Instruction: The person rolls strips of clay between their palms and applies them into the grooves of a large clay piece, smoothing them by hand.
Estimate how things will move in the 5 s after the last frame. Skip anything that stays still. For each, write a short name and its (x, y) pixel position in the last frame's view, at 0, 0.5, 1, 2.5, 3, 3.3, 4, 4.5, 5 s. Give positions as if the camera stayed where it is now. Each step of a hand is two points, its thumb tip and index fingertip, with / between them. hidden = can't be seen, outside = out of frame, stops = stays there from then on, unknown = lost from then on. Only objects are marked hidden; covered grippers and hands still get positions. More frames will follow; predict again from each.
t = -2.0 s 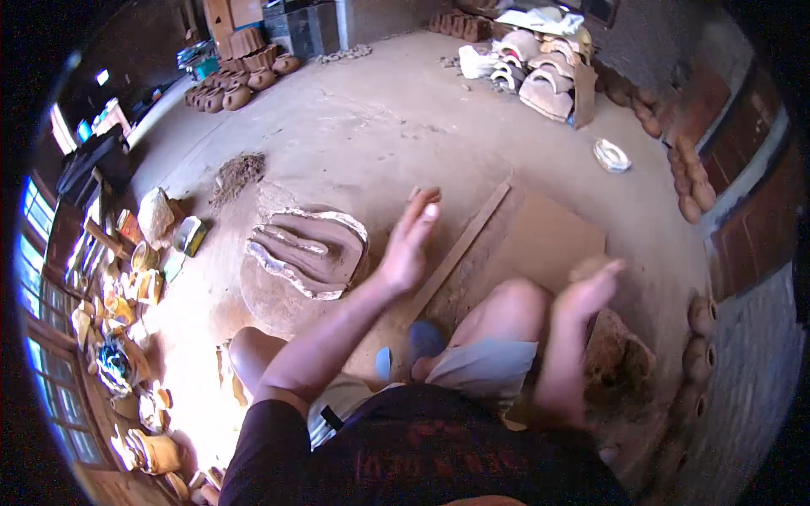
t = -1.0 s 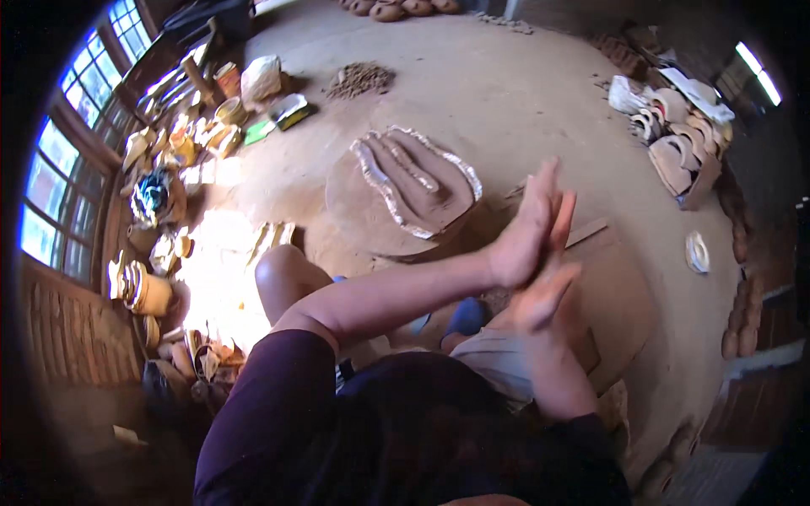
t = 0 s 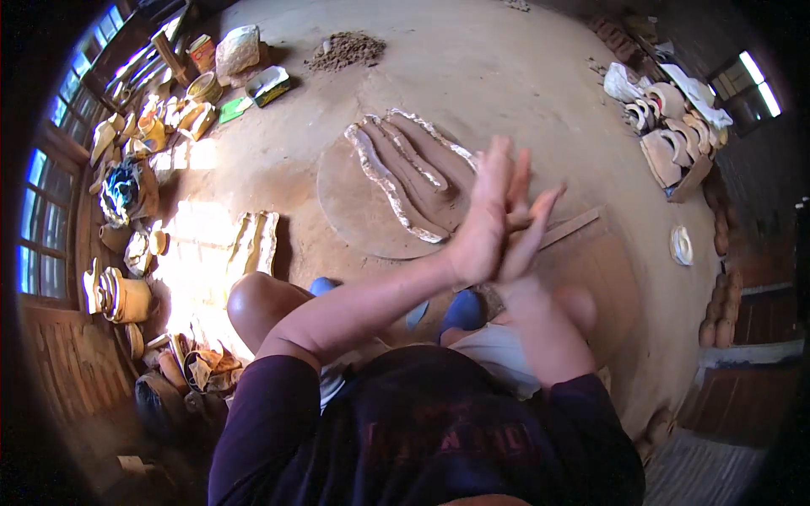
rolled clay strip: (516, 220) hidden hidden (386, 142) (384, 167) (376, 170) (381, 173) (376, 163) (378, 170)
left hand: (480, 181)/(487, 145) (446, 125)/(452, 85) (415, 98)/(410, 80) (364, 103)/(346, 98) (347, 135)/(348, 136) (341, 146)/(346, 145) (349, 140)/(349, 142) stops
right hand: (561, 193)/(514, 157) (524, 139)/(480, 107) (459, 102)/(426, 98) (383, 113)/(379, 108) (363, 131)/(368, 128) (348, 139)/(353, 131) (356, 147)/(366, 148) (367, 153)/(377, 150) (373, 162)/(382, 160)

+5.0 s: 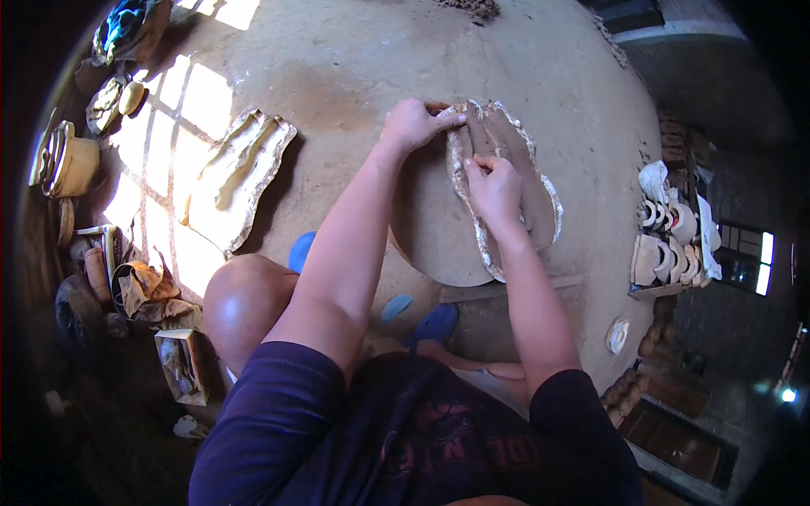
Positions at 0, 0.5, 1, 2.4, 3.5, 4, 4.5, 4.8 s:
rolled clay strip: (467, 171) (471, 177) (473, 181) (474, 187) (467, 188) stops
left hand: (467, 120)/(448, 113) (468, 120)/(447, 112) (468, 118)/(448, 113) (465, 111)/(450, 107) (473, 105)/(457, 99) (471, 105)/(455, 97) stops
right hand: (471, 161)/(477, 163) (475, 173)/(480, 174) (480, 189)/(486, 184) (487, 224)/(490, 223) (482, 254)/(487, 248) (488, 266)/(492, 256) (492, 274)/(492, 266) (497, 279)/(497, 268)

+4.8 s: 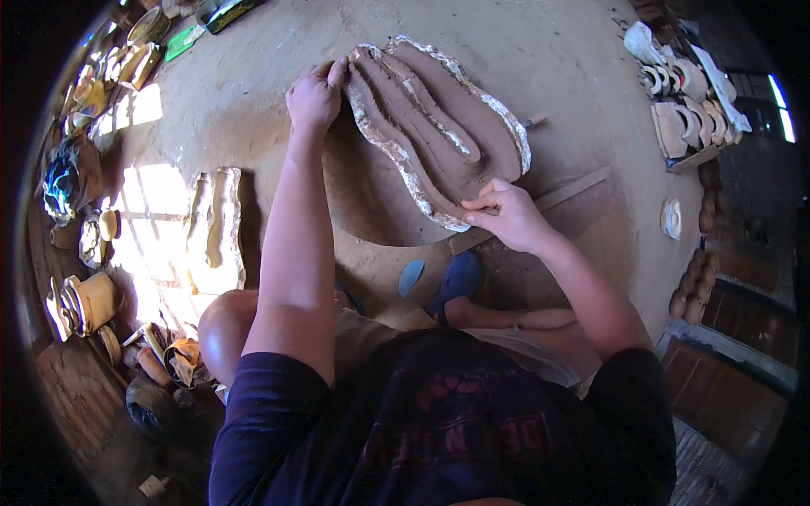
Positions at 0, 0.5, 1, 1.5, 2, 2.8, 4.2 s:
rolled clay strip: (401, 140) (408, 158) (254, 189) stops
left hand: (344, 62)/(339, 63) (333, 70)/(328, 73) (332, 75)/(328, 79) (327, 79)/(324, 85) (328, 81)/(326, 89) (327, 82)/(328, 99) (326, 76)/(331, 90)
right hand: (472, 218)/(470, 205) (481, 215)/(489, 206) (480, 237)/(488, 232) (460, 235)/(470, 190) (411, 186)/(433, 151) (361, 139)/(384, 108) (341, 71)/(350, 60)

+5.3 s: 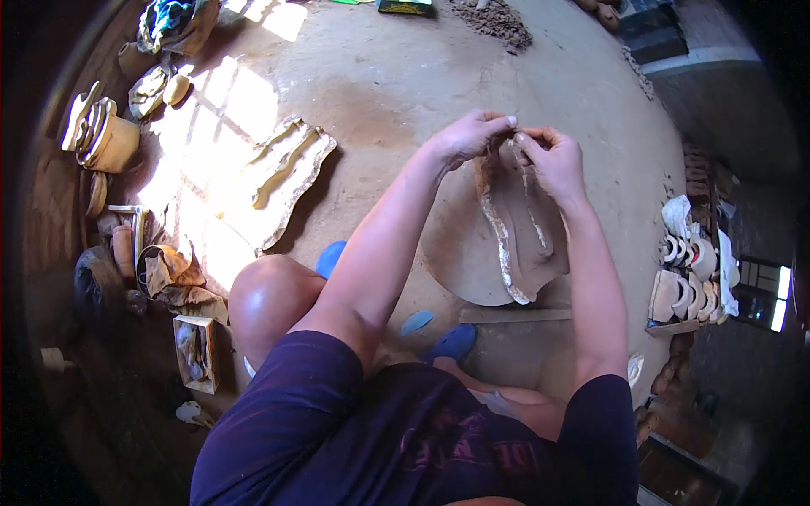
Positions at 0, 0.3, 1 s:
left hand: (518, 119)/(517, 137) (474, 112)/(464, 118) (493, 141)/(464, 130)
right hand: (519, 139)/(518, 134) (507, 145)/(509, 143) (494, 161)/(500, 162)

